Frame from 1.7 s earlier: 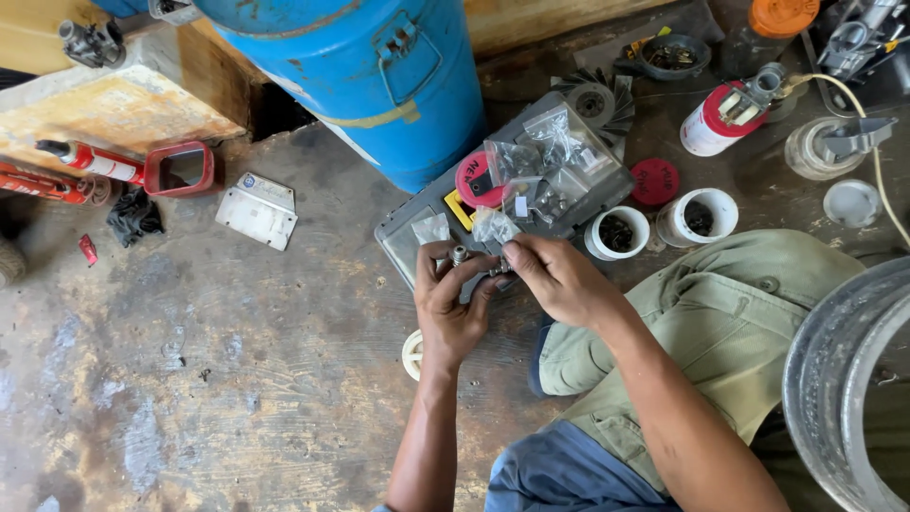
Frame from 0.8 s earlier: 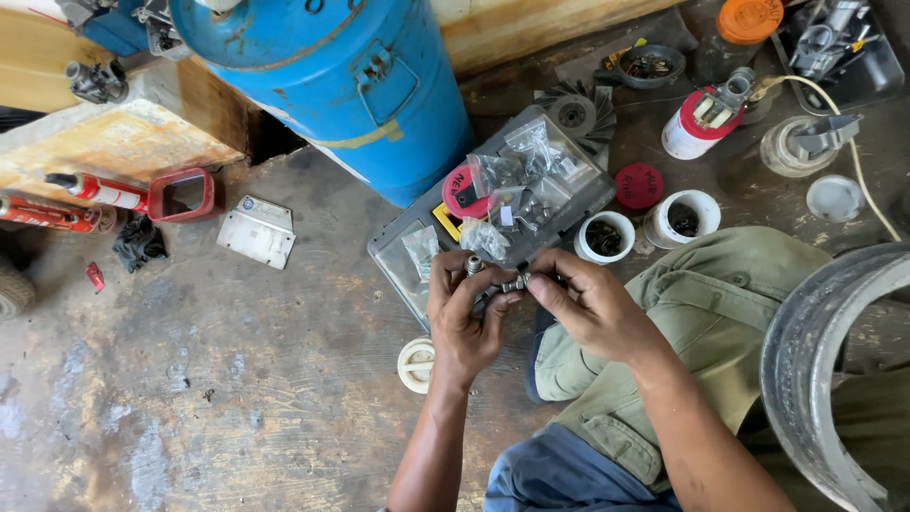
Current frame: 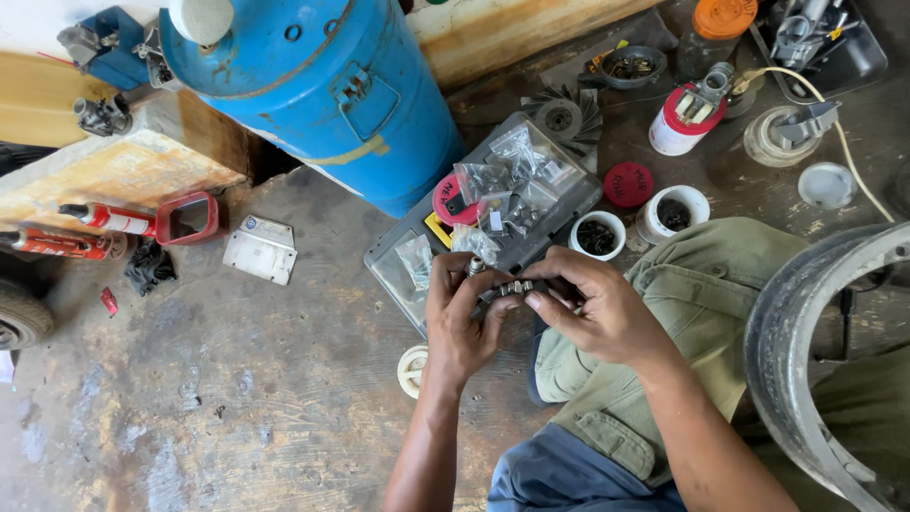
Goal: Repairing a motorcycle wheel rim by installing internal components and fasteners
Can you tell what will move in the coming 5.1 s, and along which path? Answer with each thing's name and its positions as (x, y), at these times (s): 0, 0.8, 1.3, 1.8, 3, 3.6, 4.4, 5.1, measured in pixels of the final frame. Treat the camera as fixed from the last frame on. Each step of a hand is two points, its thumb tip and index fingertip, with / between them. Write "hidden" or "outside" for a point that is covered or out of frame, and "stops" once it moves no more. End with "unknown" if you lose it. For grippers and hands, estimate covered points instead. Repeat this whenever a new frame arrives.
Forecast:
right hand: (528, 298)/(518, 288) (547, 287)/(531, 295) (558, 269)/(530, 290) (570, 252)/(527, 294) (541, 284)/(538, 315) (538, 292)/(532, 300) (541, 290)/(537, 315) (539, 301)/(535, 297)

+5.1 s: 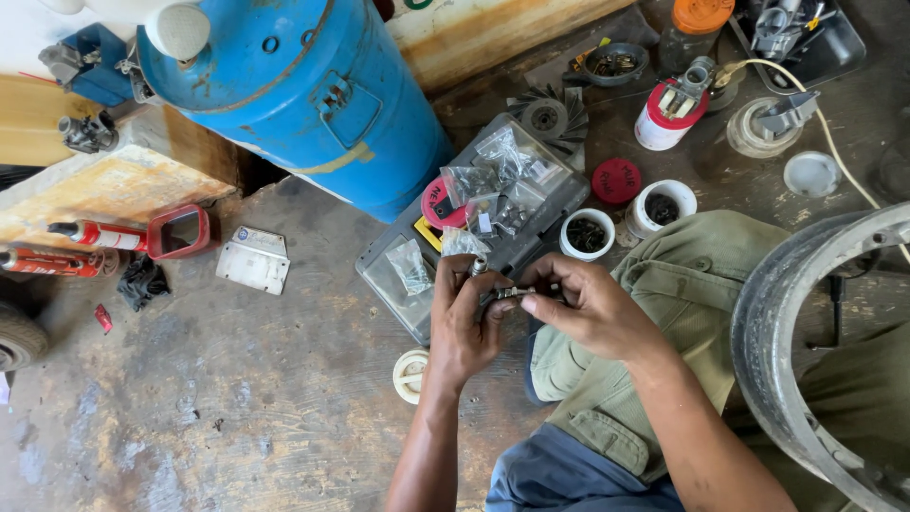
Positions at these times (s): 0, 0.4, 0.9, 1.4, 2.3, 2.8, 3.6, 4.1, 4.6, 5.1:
small silver bolt: (518, 292) (525, 290) (519, 292) (524, 293) (572, 251) (570, 255) (587, 253) (611, 240) (596, 238) (588, 240)
handful of metal nuts: (555, 287) (553, 291) hidden hidden (558, 284) (552, 289) (562, 287) (583, 266) (574, 269) (568, 268)
silver sleeve nut: (479, 266) (484, 266) (484, 267) (482, 267) (474, 262) (518, 272) (496, 266) hidden hidden hidden
left hand: (513, 295)/(507, 281) (518, 295)/(513, 282) (517, 294)/(513, 282) (518, 295)/(511, 284) (501, 283)/(501, 274) (559, 291)/(549, 279) (512, 292)/(522, 269) (425, 269)/(412, 252) (424, 246)/(416, 238) (446, 250)/(429, 250)
right hand: (527, 301)/(523, 298) (529, 301)/(520, 293) (535, 286)/(528, 309) (538, 278)/(528, 303) (588, 234)/(565, 258) (586, 236)/(565, 257) (603, 240)/(580, 259) (624, 229)/(604, 242) (609, 224)/(588, 238) (600, 225)/(581, 242)

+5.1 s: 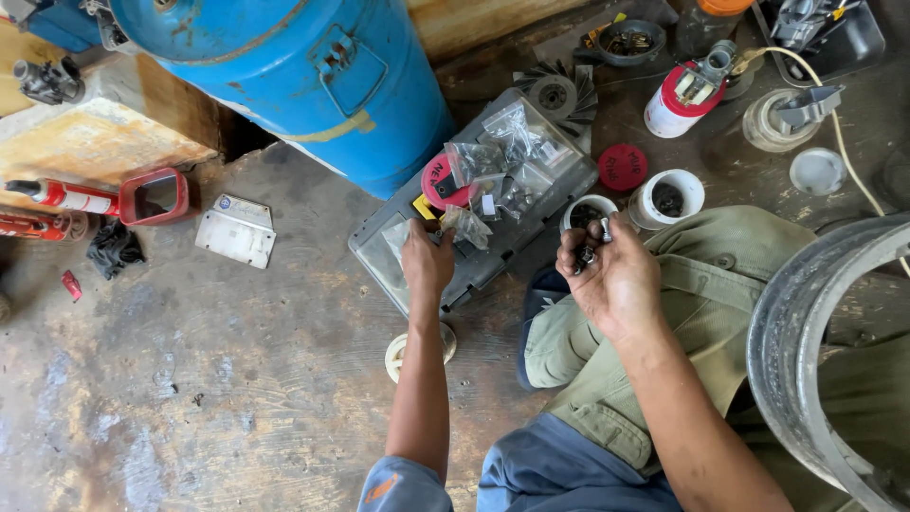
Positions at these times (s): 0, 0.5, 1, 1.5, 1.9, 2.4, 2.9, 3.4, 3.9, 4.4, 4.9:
small silver bolt: (606, 229) (602, 231) (594, 226) hidden hidden hidden (565, 236) (566, 231) hidden hidden hidden
small clear plastic bag: (466, 226) (472, 231) (512, 250) (560, 269) (575, 294) (577, 288) (578, 285) (610, 298) (600, 295) (594, 293) (582, 284)
silver sleeve nut: hidden hidden hidden hidden hidden (510, 258) (540, 273) (540, 278) (539, 282) (539, 286) hidden
left hand: (452, 231)/(434, 231) (435, 233)/(433, 228) (490, 256)/(484, 261) (536, 271)/(530, 267) (570, 330)/(560, 258) (514, 273)/(515, 208) (557, 287)/(543, 255) (585, 298)/(570, 283) (548, 293)/(544, 274) (552, 305)/(545, 263) (601, 368)/(567, 224)
right hand: (619, 214)/(599, 231) (618, 213)/(597, 231) (613, 213)/(592, 236) (577, 213)/(556, 237) (558, 224)/(544, 246) (577, 214)/(557, 238) (582, 215)/(562, 236) (587, 213)/(567, 234) (591, 214)/(568, 234) (589, 216)/(566, 230) (589, 208)/(568, 234)

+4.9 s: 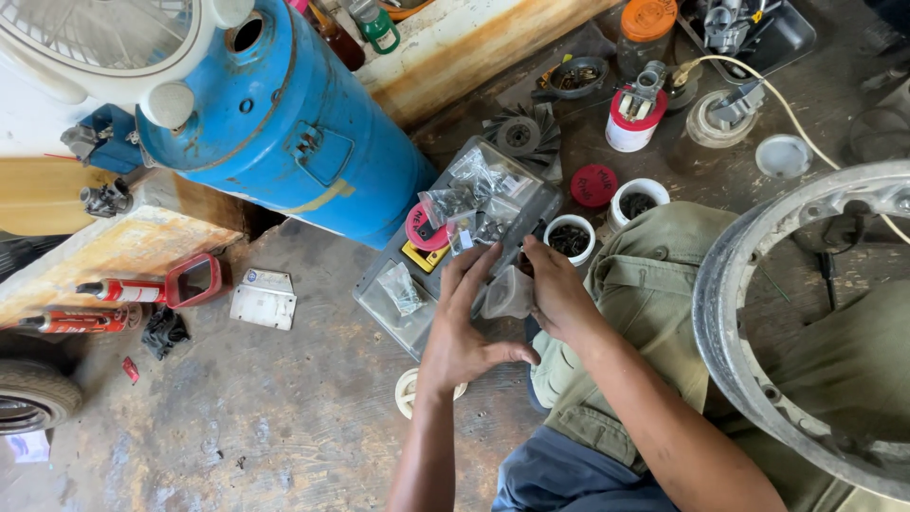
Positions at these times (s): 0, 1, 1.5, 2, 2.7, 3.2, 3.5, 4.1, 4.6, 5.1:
small silver bolt: hidden (551, 240) (551, 244) (554, 243) (548, 260) (551, 253) (557, 245) (528, 267) (525, 268) (571, 278)
small clear plastic bag: (508, 294) (529, 298) (532, 296) (531, 293) (538, 286) (533, 283) (486, 293) (430, 268) stops
left hand: (541, 367)/(495, 246) (481, 276)/(543, 295) (481, 274)/(553, 290) (477, 275)/(551, 267) (483, 274)/(551, 267) (477, 267)/(555, 262) (516, 285)/(506, 282) (437, 256)/(425, 254) (435, 268)/(409, 261) (587, 284)/(574, 266)
right hand: (529, 228)/(518, 254) (572, 222)/(550, 246) (568, 226)/(544, 250) (574, 226)/(545, 250) (574, 257)/(551, 274) (575, 241)/(543, 259) (570, 236)/(560, 253) (518, 275)/(520, 259) (523, 277)/(517, 258) (585, 285)/(565, 267)

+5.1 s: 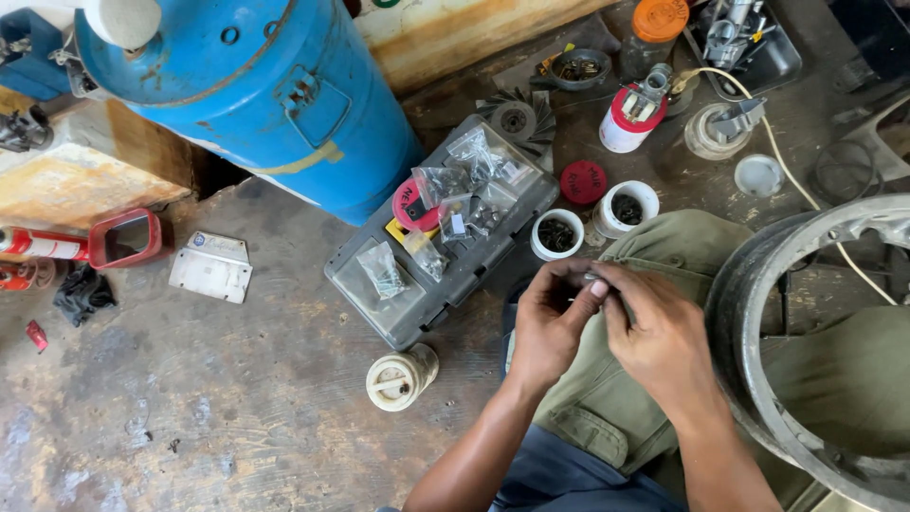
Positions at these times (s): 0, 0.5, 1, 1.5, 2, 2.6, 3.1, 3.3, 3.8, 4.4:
small silver bolt: (591, 279) (576, 274) (529, 179) hidden hidden hidden hidden hidden hidden hidden
left hand: (605, 287)/(591, 265) (569, 276)/(561, 262) (475, 209)/(474, 195) (520, 211)/(487, 193) (519, 216)/(496, 194) (508, 234)/(488, 210) (505, 228)/(491, 206) stops
right hand: (609, 288)/(593, 268) (576, 281)/(574, 267) (521, 183)/(525, 182) (539, 194)/(538, 191) (525, 197)/(512, 195) (518, 211)/(515, 203) (511, 212)/(510, 205) (513, 217)/(513, 207) (513, 211)/(513, 202) (512, 212)/(520, 210)

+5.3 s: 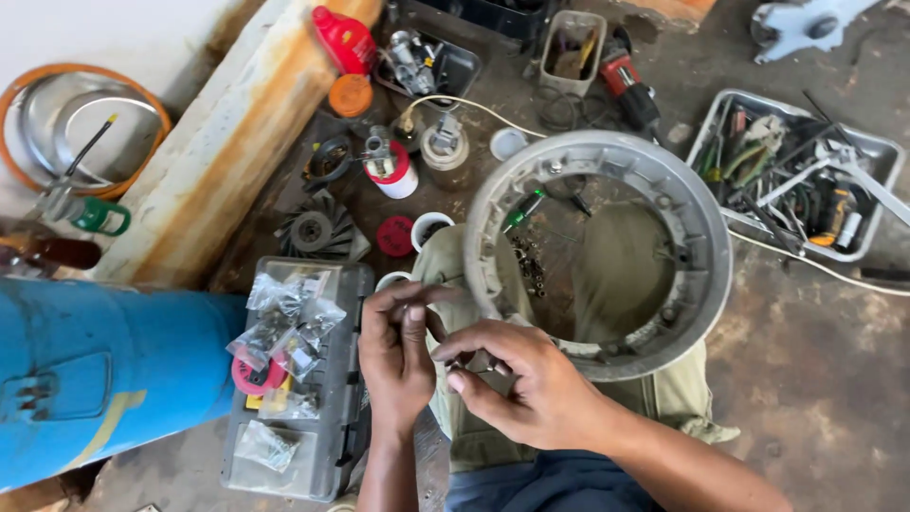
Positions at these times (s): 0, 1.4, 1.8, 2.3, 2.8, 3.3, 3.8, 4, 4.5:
silver wheel rim: (597, 256) (597, 256) (556, 249) (567, 243) (567, 230) (600, 196) (488, 176) (482, 191) (491, 211)
offset ring wrench: (593, 207) (593, 207) (593, 207) (593, 207) (593, 207) (733, 218) outside outside (824, 204)
small silver bolt: (455, 366) (572, 293) (697, 266) (704, 302) (706, 327) stops
left hand: (420, 308)/(415, 290) (560, 289)/(539, 274) (647, 306)/(623, 278) (639, 339)/(647, 298) (639, 322)/(649, 274) (662, 256)/(660, 232) (393, 205)/(441, 188) (350, 230)/(404, 206) (355, 245)/(407, 225)
right hand: (458, 385)/(442, 357) (588, 301)/(582, 283) (696, 261)/(695, 254) (714, 298)/(722, 297) (743, 298)/(744, 282) (678, 260)/(679, 260) (762, 216)/(747, 198) (712, 252)/(705, 217) (675, 266)/(667, 233)

